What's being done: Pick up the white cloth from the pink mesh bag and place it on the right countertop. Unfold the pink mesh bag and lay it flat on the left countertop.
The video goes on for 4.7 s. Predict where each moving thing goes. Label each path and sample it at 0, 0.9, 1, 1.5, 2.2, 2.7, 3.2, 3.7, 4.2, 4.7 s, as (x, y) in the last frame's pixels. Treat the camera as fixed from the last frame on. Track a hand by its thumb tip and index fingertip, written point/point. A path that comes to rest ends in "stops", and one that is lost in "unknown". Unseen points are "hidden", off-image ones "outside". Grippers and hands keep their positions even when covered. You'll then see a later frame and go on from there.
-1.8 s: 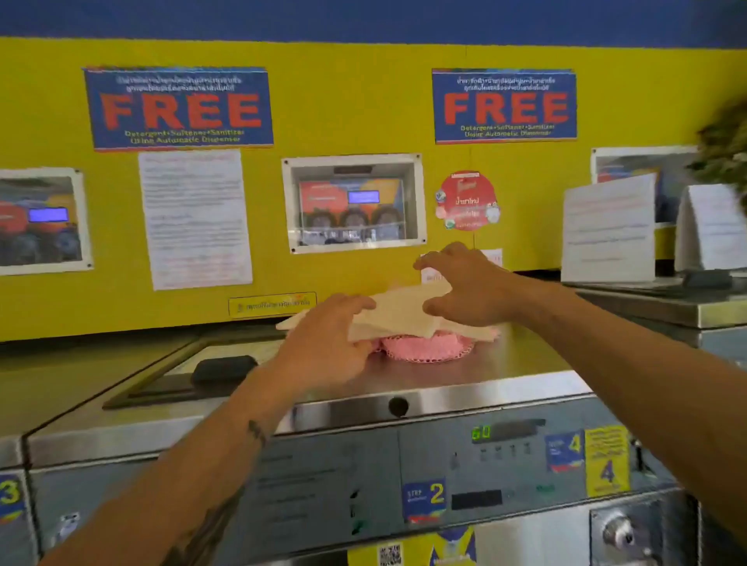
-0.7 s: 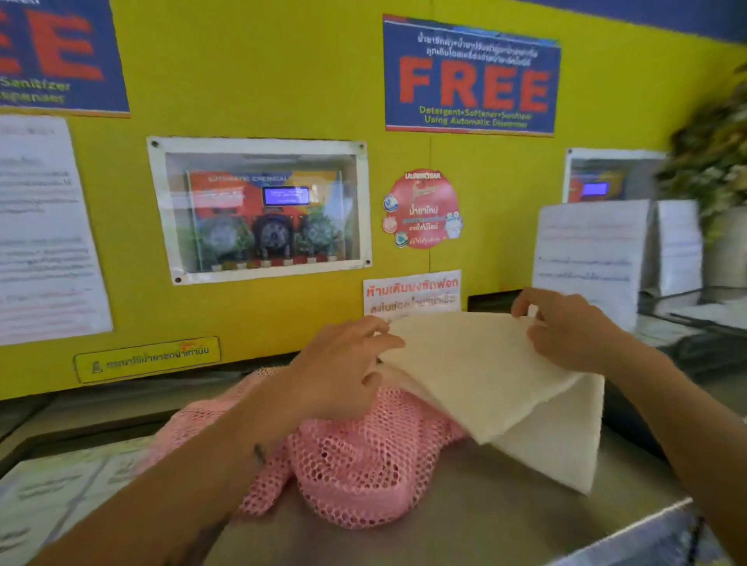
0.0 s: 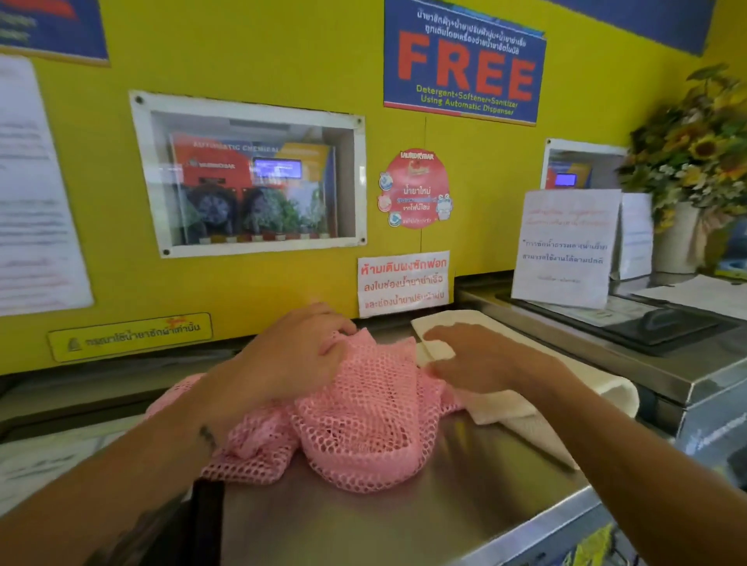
pink mesh laundry bag: (239, 438) (322, 399) (338, 405) (315, 397) (228, 349) (239, 380) (214, 396) (182, 420) (175, 434) (182, 439)
pink mesh laundry bag: (368, 408) (449, 303) (492, 336) (503, 342) (420, 335) stops
left hand: (347, 336)/(358, 326) (337, 367)/(333, 340) (347, 386)/(336, 358) (307, 371)/(311, 345) (109, 327)/(126, 317) (119, 333)/(122, 287) (237, 430)/(199, 393) (198, 413)/(167, 390) (175, 425)/(169, 375) (207, 389)/(197, 358)
right hand: (421, 367)/(424, 337) (457, 299)/(445, 266) (477, 342)/(465, 312) (441, 347)/(433, 296) (302, 333)/(307, 339) (338, 339)/(323, 318) (375, 331)/(366, 324) (269, 428)/(263, 382) (336, 354)/(333, 325) (334, 356)/(335, 349)

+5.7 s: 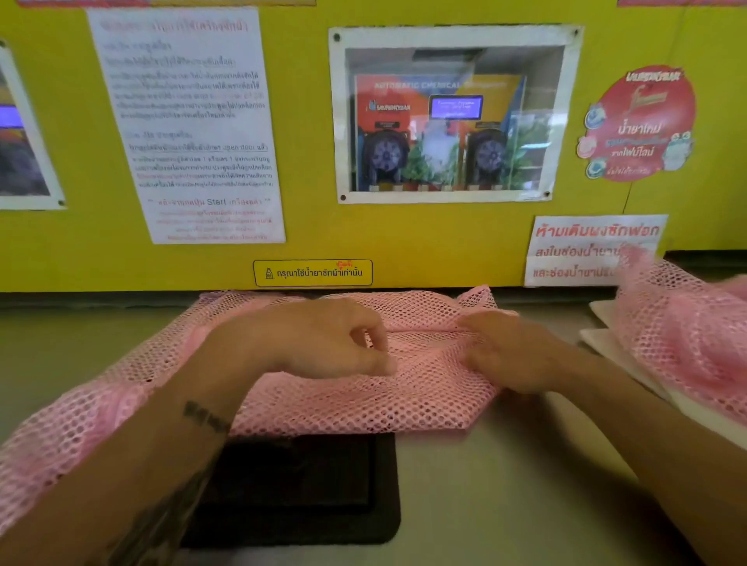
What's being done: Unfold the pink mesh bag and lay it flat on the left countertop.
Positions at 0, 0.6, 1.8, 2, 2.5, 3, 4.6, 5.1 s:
pink mesh laundry bag: (292, 385) (294, 365) (305, 339) (306, 346) (374, 407) (368, 408) (212, 410) (291, 429)
left hand: (407, 378)/(394, 363) (360, 282)/(370, 284) (379, 330)/(407, 332) (391, 364)/(382, 390) (398, 361)/(405, 335) (386, 398)/(373, 346) (87, 413)/(107, 405) (167, 421)/(185, 373)
right hand: (457, 349)/(454, 321) (463, 335)/(466, 317) (473, 378)/(460, 367) (492, 383)/(481, 378) (494, 384)/(475, 334) (458, 360)/(455, 312) (296, 418)/(260, 382) (340, 404)/(375, 352)

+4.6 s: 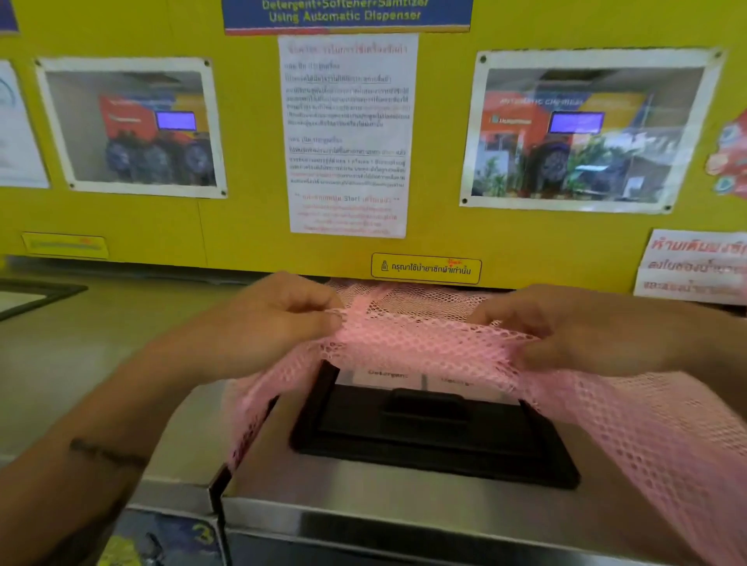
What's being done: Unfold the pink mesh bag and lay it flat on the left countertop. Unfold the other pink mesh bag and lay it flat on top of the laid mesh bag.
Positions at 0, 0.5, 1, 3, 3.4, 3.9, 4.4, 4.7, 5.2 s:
pink mesh laundry bag: (432, 356) (450, 394) (442, 407) (461, 437) (443, 420) (433, 424) (452, 415) (424, 430) (466, 395)
left hand: (361, 342)/(343, 345) (354, 371)/(344, 339) (384, 359)/(386, 331) (292, 351)/(270, 331) (253, 397)/(221, 413) (178, 402)/(190, 395) (322, 363)/(316, 334) (329, 370)/(327, 349) (598, 296)/(616, 285)
right hand: (502, 371)/(456, 342) (503, 374)/(501, 340) (619, 398)/(600, 365) (395, 367)/(377, 326) (313, 425)/(305, 368) (313, 425)/(305, 366) (345, 386)/(340, 344) (456, 380)/(439, 346) outside

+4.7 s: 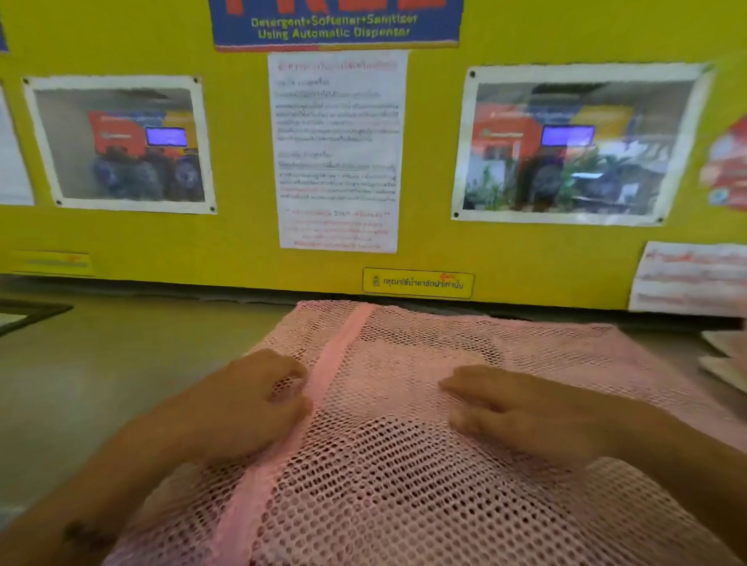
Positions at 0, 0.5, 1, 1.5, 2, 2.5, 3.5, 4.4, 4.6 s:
pink mesh laundry bag: (420, 449) (200, 529) stops
pink mesh laundry bag: outside outside outside outside (571, 348) (576, 380) (523, 339) (412, 428) (418, 414)
left hand: (317, 394)/(316, 370) (594, 316)/(612, 305) outside (601, 263)/(621, 269) (436, 277)/(457, 271) (465, 309)/(484, 286) (404, 355)/(392, 270) (315, 340)/(300, 355) (324, 347)/(305, 335)
right hand: (447, 406)/(431, 367) outside outside (739, 300)/(681, 272) (630, 368)/(592, 311) (562, 346)/(559, 350) (474, 221)/(464, 236) (340, 336)/(337, 352) (350, 309)/(352, 314)

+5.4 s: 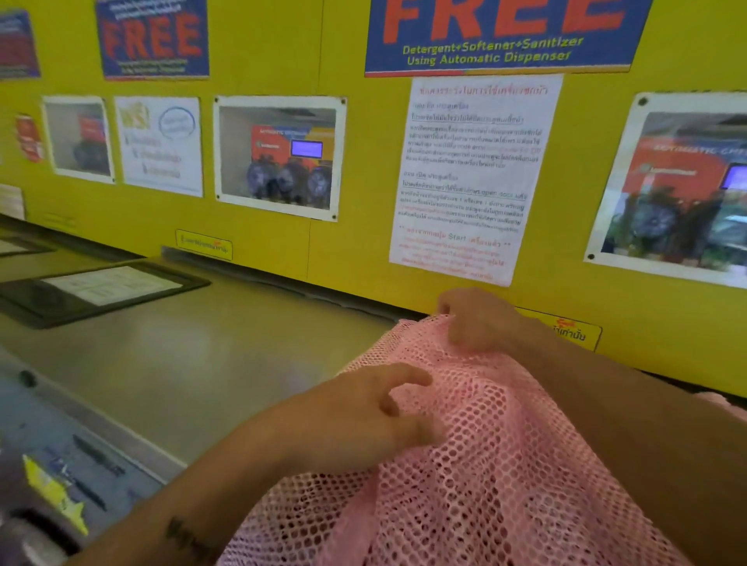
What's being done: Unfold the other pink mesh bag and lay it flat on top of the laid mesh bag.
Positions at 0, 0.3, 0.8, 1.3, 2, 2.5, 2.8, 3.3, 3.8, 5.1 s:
pink mesh laundry bag: (502, 461) (487, 459) (491, 492) (495, 499) (550, 511) (567, 457) (574, 471) outside (652, 560) (606, 494)
left hand: (450, 421)/(448, 378) (387, 367)/(405, 335) (354, 451)/(365, 381) (298, 472)/(331, 398) (406, 407)/(431, 388) outside outside outside outside (699, 402)/(720, 415)
right hand: (457, 328)/(445, 320) (459, 322)/(452, 308) (434, 323)/(414, 317) (396, 379)/(410, 386) (494, 368)/(472, 354) outside/(743, 410) outside outside outside outside

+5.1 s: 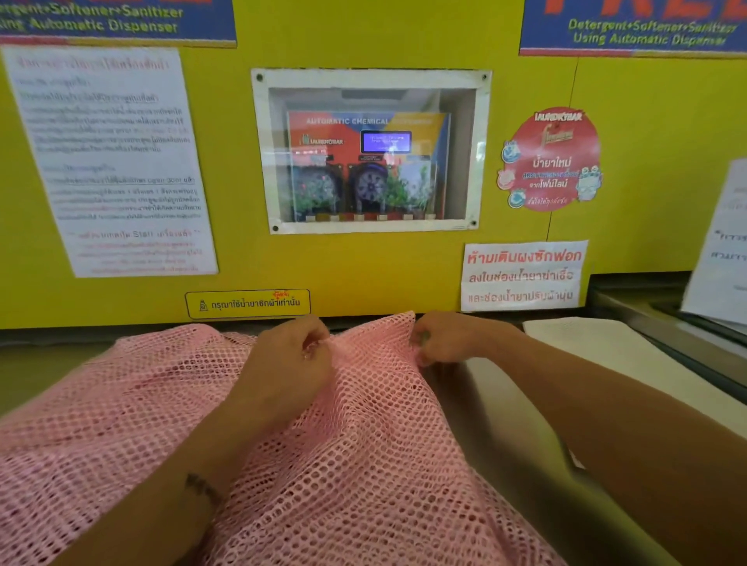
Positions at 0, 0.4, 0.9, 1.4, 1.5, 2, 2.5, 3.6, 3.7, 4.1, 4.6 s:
pink mesh laundry bag: (280, 443) (279, 447) (293, 452) (286, 446) (288, 450) (284, 450) (286, 458) (310, 433) (313, 441) (268, 445) (258, 442)
left hand: (323, 338)/(331, 344) (384, 387)/(390, 387) (395, 427)/(407, 374) (374, 390)/(386, 357) (375, 406)/(384, 376) (349, 365)/(362, 367) (336, 392)/(324, 358) (317, 339)/(319, 324) (280, 325)/(296, 320) (169, 367)/(171, 359) (141, 351)/(133, 335)
right hand: (421, 356)/(416, 353) (468, 324)/(468, 316) (437, 317)/(444, 329) (456, 307)/(450, 310) (480, 332)/(486, 336) (413, 357)/(403, 357) (424, 337)/(438, 347) (419, 328)/(423, 321) (417, 341)/(421, 333) (355, 342)/(361, 322) (265, 367)/(288, 334)

